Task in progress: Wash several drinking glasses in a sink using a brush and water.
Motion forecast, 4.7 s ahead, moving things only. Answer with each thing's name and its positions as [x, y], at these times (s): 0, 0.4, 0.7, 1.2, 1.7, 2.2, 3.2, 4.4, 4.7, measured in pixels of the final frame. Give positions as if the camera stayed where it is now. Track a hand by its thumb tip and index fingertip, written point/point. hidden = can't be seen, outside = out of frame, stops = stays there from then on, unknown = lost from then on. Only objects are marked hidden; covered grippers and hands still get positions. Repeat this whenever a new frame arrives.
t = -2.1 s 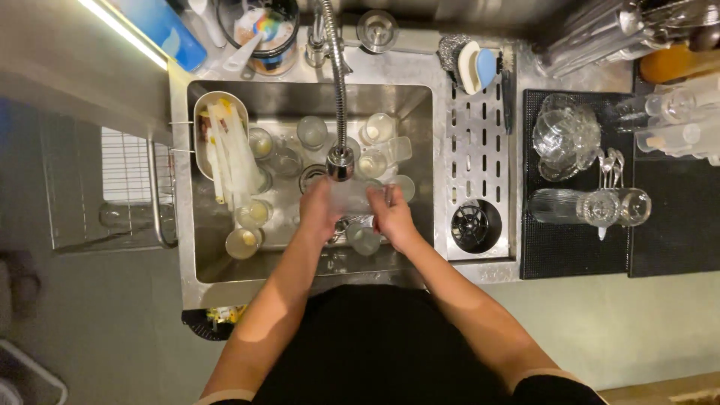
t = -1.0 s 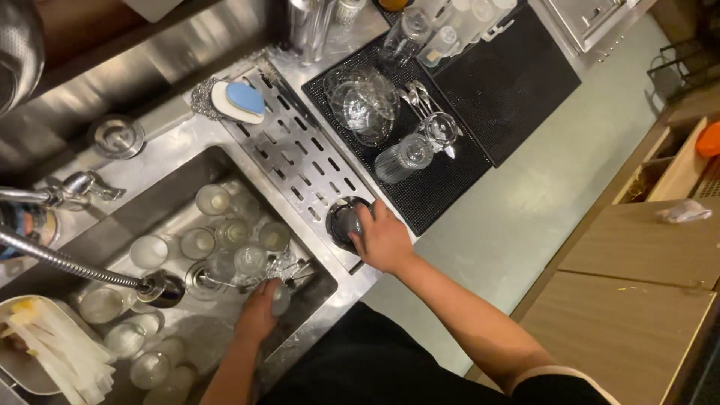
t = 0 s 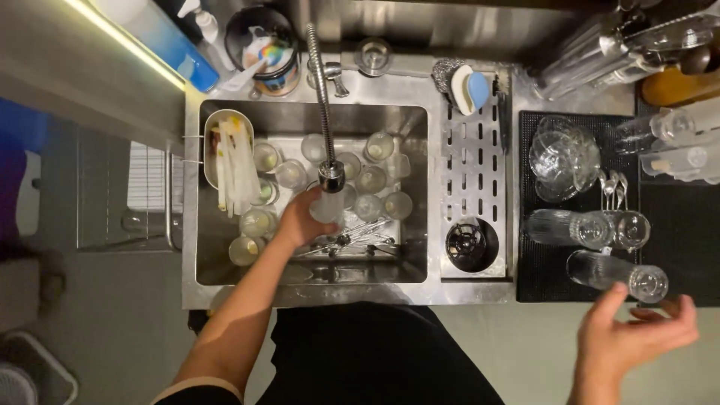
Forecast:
tall ribbed clear glass: [327, 208] [326, 234] [311, 227] [307, 210] [319, 220] [322, 224] [319, 212] [306, 217] [287, 237]
white-handled rainbow sponge brush: [254, 65] [254, 65] [247, 45] [360, 165] [369, 224] [366, 207] [353, 191] [348, 212] [322, 212]
left hand: [335, 228]/[321, 189] [308, 209]/[320, 200] [273, 205]/[312, 204] [317, 232]/[291, 186] [324, 235]/[310, 195] [320, 251]/[313, 199] [320, 253]/[310, 186] [297, 250]/[305, 182] [300, 246]/[318, 202]
right hand: [605, 289]/[671, 295] [301, 193]/[317, 128] [230, 64]/[226, 30] [351, 151]/[346, 166] [371, 211]/[363, 220] [354, 200]/[352, 212] [334, 188]/[335, 203] [334, 196]/[329, 213] [306, 189]/[305, 208]

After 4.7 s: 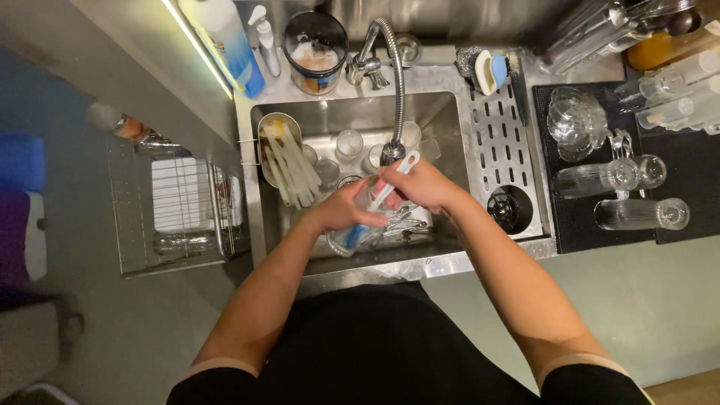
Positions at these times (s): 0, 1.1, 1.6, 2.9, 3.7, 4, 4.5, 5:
tall ribbed clear glass: [358, 225] [386, 189] [387, 200] [378, 152] [384, 146] [386, 157] [391, 183] [374, 202]
white-handled rainbow sponge brush: [380, 199] [296, 51] stops
left hand: [382, 226]/[384, 187] [398, 207]/[380, 167] [392, 187]/[377, 166] [371, 162]/[364, 144] [382, 175]/[373, 136] [384, 195]/[373, 153] [378, 193]/[369, 172] [365, 217]/[370, 179]
right hand: [381, 172]/[381, 190] [379, 92]/[391, 47] [443, 187]/[443, 179] unknown

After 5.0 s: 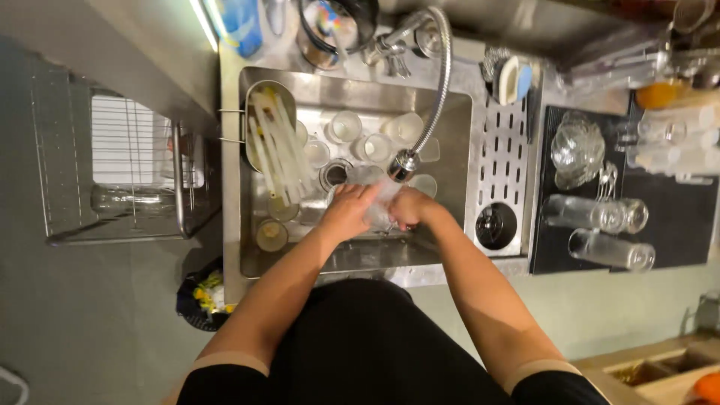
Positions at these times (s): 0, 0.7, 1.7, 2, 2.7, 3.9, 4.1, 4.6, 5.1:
tall ribbed clear glass: [379, 202] [368, 204] [452, 239] [523, 270] [452, 223] [429, 216] [418, 209] [344, 199] [342, 213]
white-handled rainbow sponge brush: [332, 32] [332, 32] [332, 32] [332, 32] [332, 32] [332, 32] [332, 32] [332, 32] [363, 3]
left hand: [368, 219]/[382, 181] [388, 222]/[374, 180] [325, 196]/[318, 187] [304, 208]/[280, 186] [382, 196]/[388, 190] [393, 186]/[398, 189] [386, 191]/[388, 187] [338, 193]/[357, 201] [351, 223]/[348, 188]
right hand: [391, 212]/[395, 222] [382, 214]/[373, 217] [454, 264]/[491, 239] [520, 300]/[569, 283] [455, 242]/[480, 219] [440, 239]/[464, 217] [432, 231]/[456, 213] [372, 201]/[380, 174] outside

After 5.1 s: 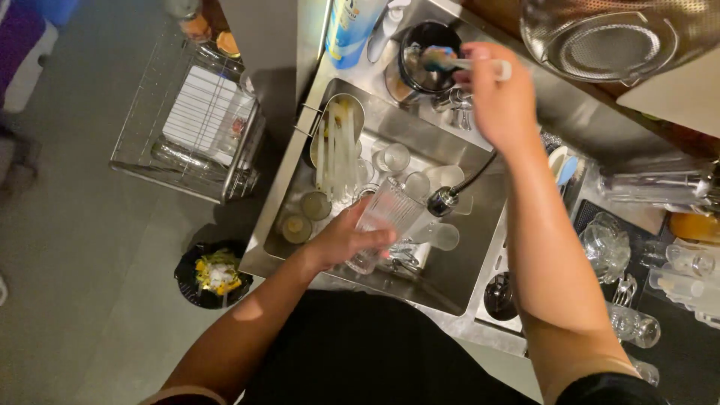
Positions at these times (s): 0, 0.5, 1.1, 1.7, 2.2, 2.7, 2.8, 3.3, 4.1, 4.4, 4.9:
tall ribbed clear glass: [384, 225] [394, 226] [404, 237] [410, 227] [404, 230] [398, 221] [404, 230] [384, 250] [397, 235] stops
white-handled rainbow sponge brush: [464, 64] [504, 213] [498, 214] [495, 207] [491, 104] [409, 78] stops
left hand: [391, 234]/[394, 206] [406, 246]/[428, 197] [412, 257]/[430, 229] [408, 264]/[424, 201] [390, 265]/[396, 211] [399, 250]/[400, 204] [400, 247]/[399, 200] [388, 232]/[398, 251] [395, 268]/[400, 241] [380, 249]/[390, 220] [365, 256]/[378, 230]
right hand: [480, 50]/[467, 49] [557, 184]/[526, 201] [564, 179]/[541, 200] [555, 180]/[529, 195] [512, 113]/[514, 99] [493, 276]/[491, 268] [472, 293]/[469, 286] [415, 235]/[421, 221] [394, 234]/[387, 240] [415, 231]/[417, 224] [401, 245]/[403, 247]

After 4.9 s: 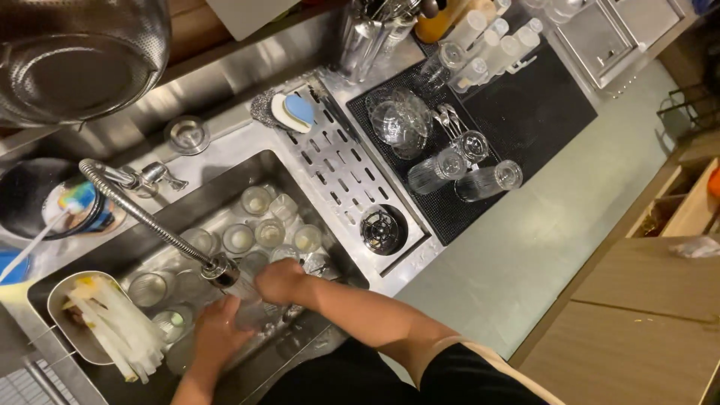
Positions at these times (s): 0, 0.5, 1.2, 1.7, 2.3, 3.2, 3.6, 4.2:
tall ribbed clear glass: [250, 292] [243, 296] [232, 303] [238, 302] [232, 288] [340, 261] [426, 244] [414, 224]
clear drinking glass: [175, 365] [175, 365] [175, 365] [175, 365] [175, 365] [194, 350] [201, 345] [204, 346]
left hand: [255, 333]/[239, 306] [274, 301]/[244, 283] [263, 326]/[259, 314] [258, 328]/[246, 303] [254, 297]/[217, 283] [205, 325]/[166, 334] [213, 332]/[169, 344] [211, 344]/[169, 348]
right hand: [263, 295]/[269, 291] [268, 293]/[258, 304] [224, 315]/[248, 307] [253, 293]/[260, 290] [266, 285]/[264, 300] [357, 264]/[370, 239] [463, 234]/[456, 248] [419, 231]/[439, 202]

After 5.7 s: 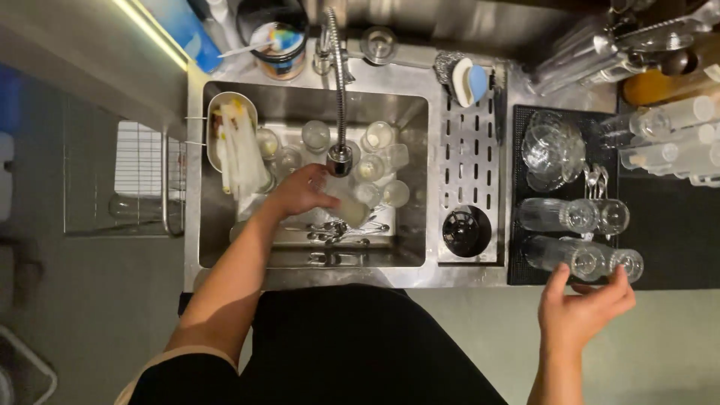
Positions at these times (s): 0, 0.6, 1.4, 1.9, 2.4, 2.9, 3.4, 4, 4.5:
clear drinking glass: [343, 205] [302, 195] [302, 194] [295, 209] [294, 212] [295, 217] [292, 216] [287, 210] [320, 175]
white-handled rainbow sponge brush: [257, 46] [257, 46] [329, 106] [346, 215] [352, 214] [330, 222] [340, 202] [328, 213] [206, 27]
left hand: [335, 204]/[328, 172] [291, 175]/[319, 175] [317, 180]/[326, 177] [306, 233]/[315, 184] [298, 229]/[302, 187] [303, 244]/[310, 190] [294, 246]/[305, 188] [296, 237]/[286, 190] [333, 197]/[324, 156]
right hand: [562, 265]/[621, 267] [258, 129]/[279, 74] [330, 101]/[332, 103] [347, 202]/[341, 214] [370, 205]/[354, 216] [330, 211]/[324, 221] [348, 183]/[340, 198] [346, 201]/[334, 212] [299, 87]/[329, 44]

